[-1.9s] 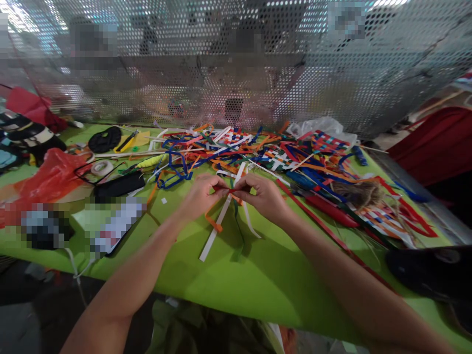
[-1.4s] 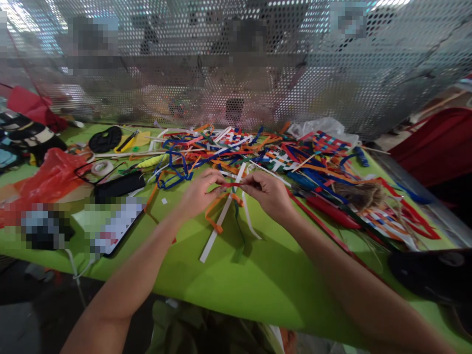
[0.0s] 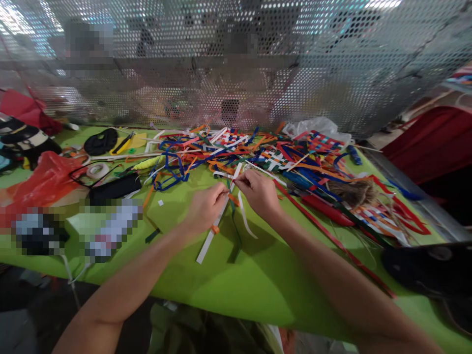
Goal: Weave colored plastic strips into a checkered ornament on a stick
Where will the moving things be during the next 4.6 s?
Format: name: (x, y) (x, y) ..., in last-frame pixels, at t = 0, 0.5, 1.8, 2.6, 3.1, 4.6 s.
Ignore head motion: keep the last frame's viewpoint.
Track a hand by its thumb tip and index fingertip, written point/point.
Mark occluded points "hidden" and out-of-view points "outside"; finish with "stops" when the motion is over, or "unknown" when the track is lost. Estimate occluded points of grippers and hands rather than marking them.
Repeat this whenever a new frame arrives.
left hand: (225, 193)/(226, 199) (223, 191)/(224, 195) (217, 184)/(219, 188) (210, 186)/(218, 186) (208, 190)/(217, 190) (221, 192)/(223, 195)
right hand: (238, 181)/(238, 185) (242, 182)/(239, 185) (239, 184)/(236, 187) (250, 177)/(250, 181) (249, 178)/(249, 183) (238, 189)/(236, 194)

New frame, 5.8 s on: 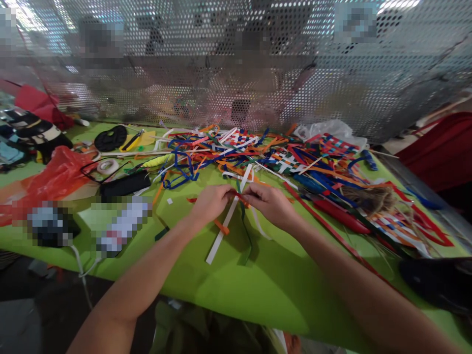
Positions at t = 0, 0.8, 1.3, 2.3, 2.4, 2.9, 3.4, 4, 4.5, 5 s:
red plastic strip: (235, 194) (238, 182) (240, 195) (251, 188) (251, 188) (241, 194) (244, 187) (239, 198) (225, 218) (254, 186)
left hand: (229, 193)/(236, 195) (214, 181)/(215, 190) (236, 196)/(237, 197) (241, 197)/(242, 202) (240, 198)/(241, 202) (243, 191)/(243, 200) (242, 194)/(239, 196) (243, 197)/(240, 204) (238, 197)/(238, 202) (243, 200)/(244, 204)
right hand: (245, 195)/(247, 201) (265, 179)/(270, 184) (249, 193)/(249, 198) (262, 169)/(258, 184) (264, 167)/(261, 184) (247, 188)/(236, 187) (245, 190)/(245, 192) (249, 192)/(252, 199) (245, 195)/(251, 205) (277, 164)/(277, 173)

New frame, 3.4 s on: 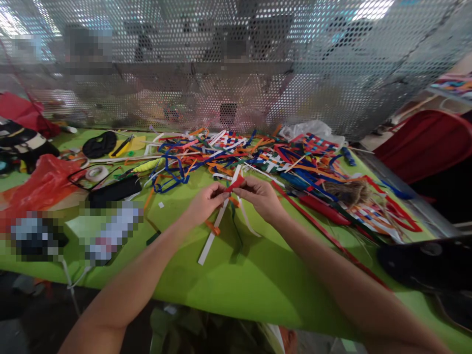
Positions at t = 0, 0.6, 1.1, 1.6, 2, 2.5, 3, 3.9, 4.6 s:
red plastic strip: (232, 187) (228, 197) (215, 218) (242, 185) (240, 184) (237, 186) (241, 185) (243, 171) (237, 169)
right hand: (233, 189)/(233, 191) (237, 191)/(240, 198) (233, 194)/(239, 204) (262, 163)/(263, 172) (232, 190)/(230, 194) (234, 184)/(234, 190) (230, 187)/(234, 194) (233, 190)/(231, 191) (233, 191)/(232, 196)

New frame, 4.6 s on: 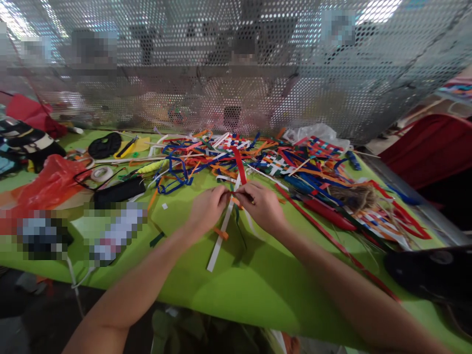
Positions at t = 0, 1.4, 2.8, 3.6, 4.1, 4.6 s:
red plastic strip: (242, 172) hidden (292, 221) stops
orange plastic strip: (221, 233) (217, 209) (220, 225) (230, 234) stops
straight white plastic strip: (225, 222) (217, 224) (236, 197) (235, 216) stops
dark green plastic strip: (240, 227) (222, 219) (249, 207) (251, 222) stops
left hand: (228, 194)/(228, 199) (217, 201)/(219, 193) (208, 195)/(213, 192) (232, 194)/(229, 197) (236, 196)/(234, 199) (232, 193)/(232, 194)
right hand: (237, 194)/(236, 199) (227, 201)/(235, 205) (233, 196)/(236, 196) (239, 190)/(240, 193) (239, 191)/(241, 194) (240, 191)/(234, 184)

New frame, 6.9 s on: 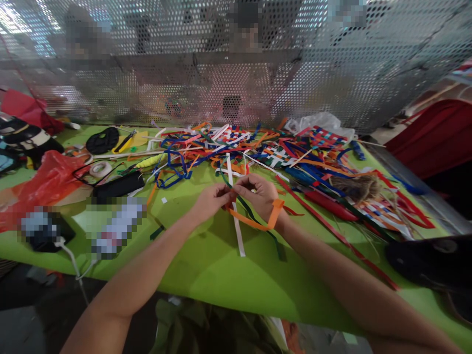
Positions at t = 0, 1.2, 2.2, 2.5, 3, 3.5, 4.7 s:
orange plastic strip: (248, 221) (258, 169) (248, 183) (248, 193) (239, 228) (239, 229) (227, 242)
left hand: (237, 193)/(231, 198) (233, 187)/(233, 185) (233, 198)/(234, 202) (239, 207)/(239, 205) (230, 182)/(237, 181) (219, 178)/(228, 177) (221, 180)/(231, 178)
right hand: (233, 186)/(236, 189) (240, 179)/(239, 177) (254, 166)/(249, 168) (252, 169)/(245, 176) (222, 196)/(227, 212) (218, 200)/(225, 216) (217, 204)/(222, 219)

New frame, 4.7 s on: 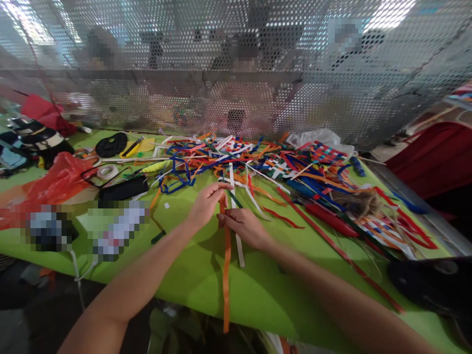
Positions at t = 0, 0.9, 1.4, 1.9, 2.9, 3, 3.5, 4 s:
orange plastic strip: (227, 251) (236, 198) (237, 200) (237, 199) (238, 198) (237, 198) (243, 187) (249, 186)
left hand: (223, 189)/(234, 187) (238, 200)/(243, 203) (238, 205)/(245, 207) (238, 204)/(243, 206) (235, 204)/(242, 207) (234, 204)/(240, 208) (239, 197)/(238, 201) (242, 203)/(240, 203)
right hand: (219, 212)/(223, 228) (243, 188)/(245, 194) (246, 190)/(248, 198) (248, 187)/(250, 196) (248, 187)/(249, 195) (245, 188)/(247, 196) (247, 185)/(248, 190) (252, 182)/(252, 188)

